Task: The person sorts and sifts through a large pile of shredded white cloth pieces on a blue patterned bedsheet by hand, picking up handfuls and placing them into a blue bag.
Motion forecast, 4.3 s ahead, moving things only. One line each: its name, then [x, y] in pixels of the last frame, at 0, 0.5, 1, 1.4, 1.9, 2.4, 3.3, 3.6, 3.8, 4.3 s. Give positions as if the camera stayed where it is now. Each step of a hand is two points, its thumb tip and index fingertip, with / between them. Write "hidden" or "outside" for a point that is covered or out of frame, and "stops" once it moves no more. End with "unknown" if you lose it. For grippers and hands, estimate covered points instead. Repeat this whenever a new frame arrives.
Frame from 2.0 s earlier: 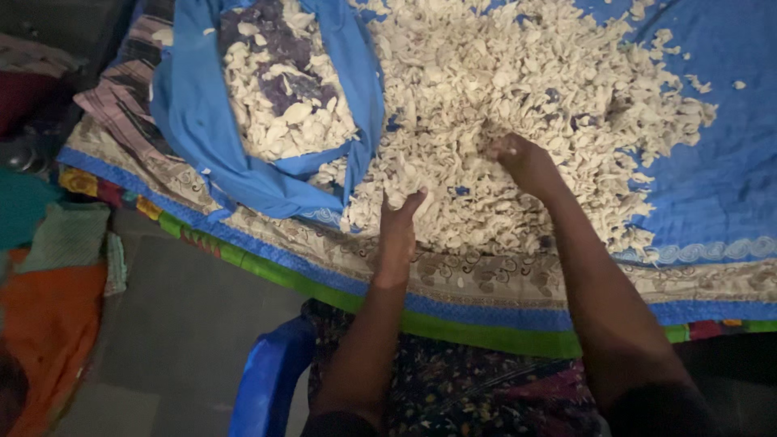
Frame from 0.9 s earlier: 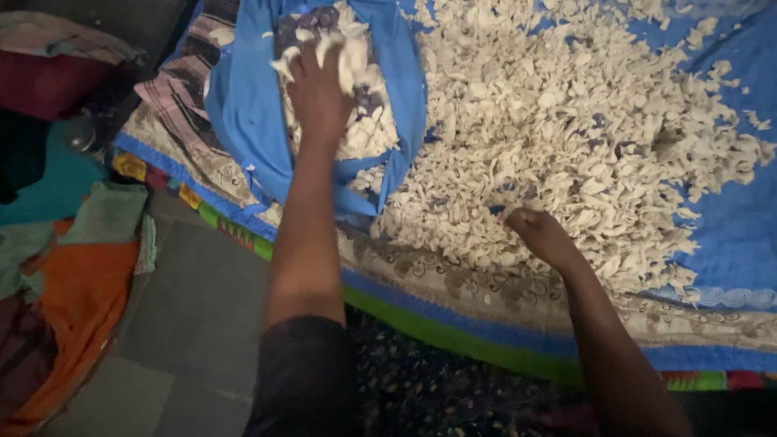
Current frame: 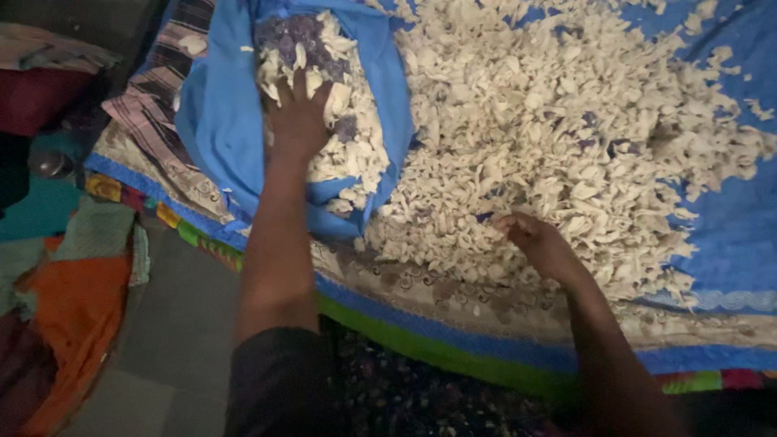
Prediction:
bunch of white cloth shreds: hidden [496, 194] [590, 204] [490, 228] [580, 212] [558, 205] [642, 244] [637, 243] [623, 246] [615, 248]
left hand: [329, 128]/[325, 82] [501, 214]/[492, 174] [471, 211]/[474, 206] [482, 236]/[473, 211] [440, 213]/[436, 197] [457, 215]/[457, 223] [507, 184]/[500, 164] [530, 221]/[550, 209] [480, 221]/[485, 211] [517, 229]/[516, 209]
right hand: [508, 228]/[500, 224] [508, 210]/[501, 185] [582, 216]/[597, 192] [490, 246]/[481, 227] [589, 220]/[577, 201] [561, 208]/[560, 199] [624, 236]/[636, 218] [622, 240]/[628, 224] [612, 239]/[615, 227] [607, 238]/[608, 228]

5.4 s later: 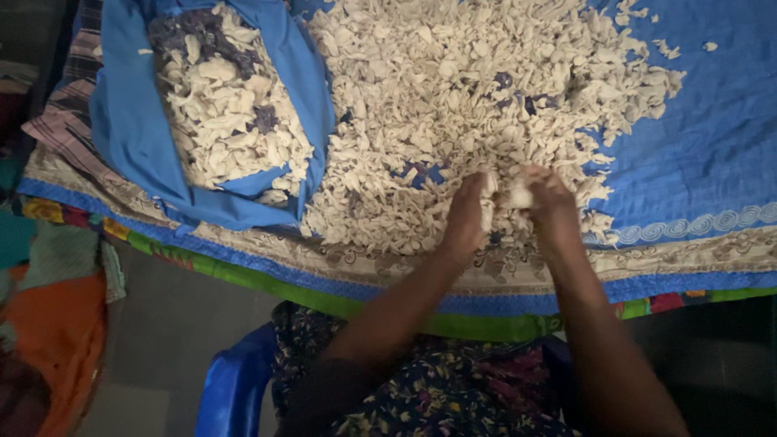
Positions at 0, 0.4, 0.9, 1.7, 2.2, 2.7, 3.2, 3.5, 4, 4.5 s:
bunch of white cloth shreds: [515, 197] [514, 188] [551, 197] [538, 193] [533, 200] [531, 200] [527, 196] [521, 190] [535, 192] [541, 206]
purple cloth clump: hidden hidden hidden hidden [424, 160] [439, 154] [448, 153] [497, 147] [549, 167] [549, 178]
left hand: [481, 175]/[495, 179] [515, 163]/[505, 142] [433, 116]/[419, 115] [495, 183]/[507, 147] [388, 182]/[393, 151] [396, 159]/[388, 140] [443, 155]/[451, 152] [477, 164]/[484, 149] [466, 146]/[469, 126] [549, 210]/[552, 195]
right hand: [535, 179]/[526, 172] [520, 182]/[505, 186] [577, 165]/[556, 175] [545, 178]/[531, 190] [544, 179]/[527, 189] [539, 178]/[525, 187] [537, 175]/[521, 191] [523, 175]/[519, 178] [555, 167]/[539, 159] [562, 169]/[543, 163]

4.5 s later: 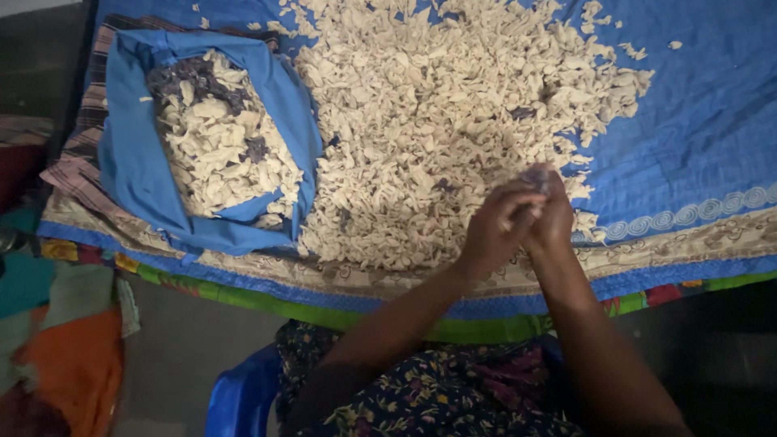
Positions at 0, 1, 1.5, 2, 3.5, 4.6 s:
bunch of white cloth shreds: [529, 209] [520, 212] [521, 214] [517, 213] [518, 208] [510, 198]
purple cloth clump: [534, 181] [510, 201] [511, 203] [509, 204] stops
left hand: [536, 213]/[538, 198] [457, 161]/[452, 142] [441, 187]/[444, 186] [433, 169]/[418, 156] [422, 205]/[423, 194] [380, 180]/[373, 168]
right hand: [548, 171]/[529, 167] [524, 173]/[515, 177] [523, 180]/[518, 176] [519, 178]/[513, 177] [516, 179]/[514, 176] [515, 184]/[508, 180]

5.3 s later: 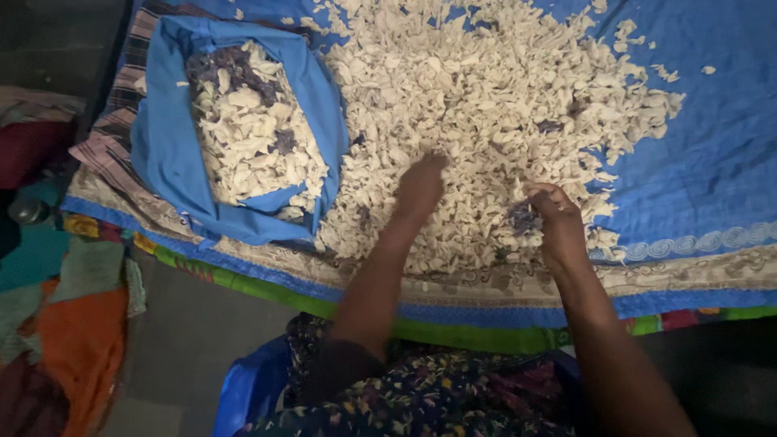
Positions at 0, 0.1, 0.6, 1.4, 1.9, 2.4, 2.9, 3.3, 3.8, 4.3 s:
bunch of white cloth shreds: [527, 204] [525, 204] [511, 191] [505, 190] [526, 184] [511, 189] [524, 212] [508, 192] [501, 199] [529, 197]
purple cloth clump: [522, 218] [520, 219] [514, 220] [501, 221] [519, 211] [506, 226] [515, 227] [506, 226] [497, 226] [524, 212]
left hand: [432, 177]/[445, 162] [420, 180]/[422, 180] [492, 188]/[501, 173] [491, 188]/[496, 180] [434, 141]/[437, 132] [493, 194]/[488, 186] [437, 149]/[435, 149] [494, 211]/[501, 194] [478, 190]/[473, 177] [357, 155]/[351, 151]
right hand: [533, 193]/[528, 189] [530, 195]/[525, 190] [523, 196]/[517, 185] [508, 199]/[504, 201] [525, 187]/[526, 193] [507, 198]/[510, 188] [521, 198]/[520, 207] [515, 193]/[511, 192] [503, 202]/[501, 204] [539, 188]/[542, 182]

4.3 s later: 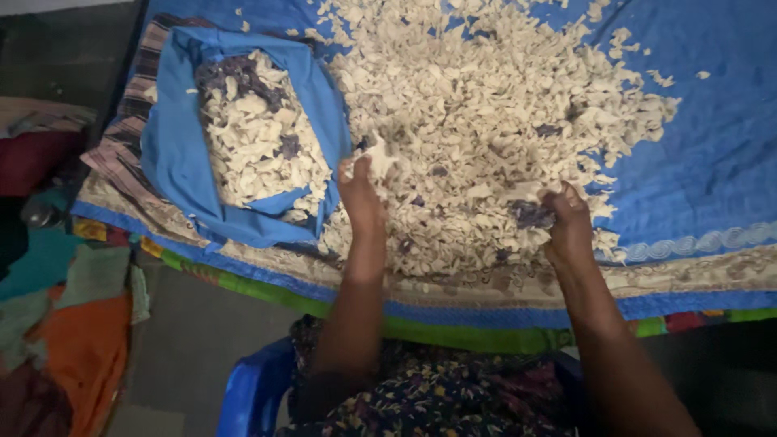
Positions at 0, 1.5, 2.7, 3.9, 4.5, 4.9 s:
bunch of white cloth shreds: [534, 200] [532, 218] [525, 199] [515, 208] [526, 210] [534, 213]
purple cloth clump: [529, 215] [521, 238] [529, 225] [518, 233] [523, 237] [538, 237]
left hand: [364, 157]/[358, 153] [423, 161]/[427, 148] [416, 159]/[416, 155] [507, 183]/[508, 177] [527, 180]/[511, 147] [431, 150]/[413, 140]
right hand: [545, 192]/[548, 185] [522, 209]/[523, 205] [549, 182]/[528, 188] [529, 197]/[521, 203] [520, 207]/[515, 185] [546, 203]/[541, 191]

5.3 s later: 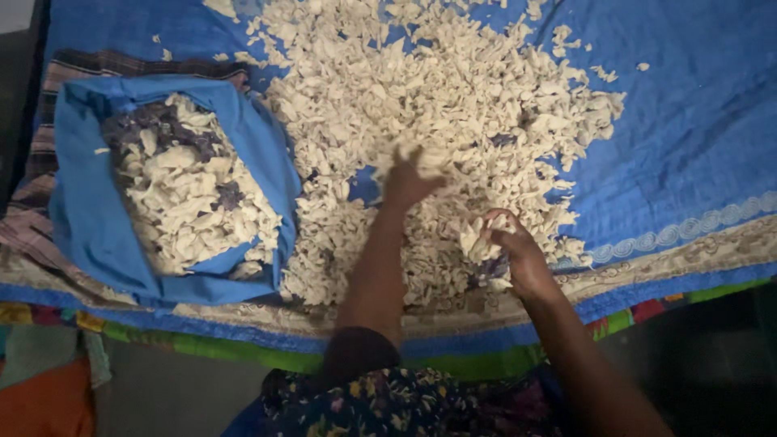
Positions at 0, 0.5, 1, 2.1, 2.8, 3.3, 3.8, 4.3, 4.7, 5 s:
bunch of white cloth shreds: [483, 240] [483, 240] [481, 247] [475, 242] [490, 230] [495, 238] [498, 234] [484, 236] [483, 246] [476, 245]
left hand: [443, 178]/[415, 144] [396, 257]/[418, 243] [392, 176]/[413, 156] [409, 229]/[421, 191] [397, 228]/[398, 205] [404, 234]/[398, 213] [417, 183]/[417, 174] [427, 176]/[430, 168] [429, 160]/[429, 152] [414, 190]/[415, 177]

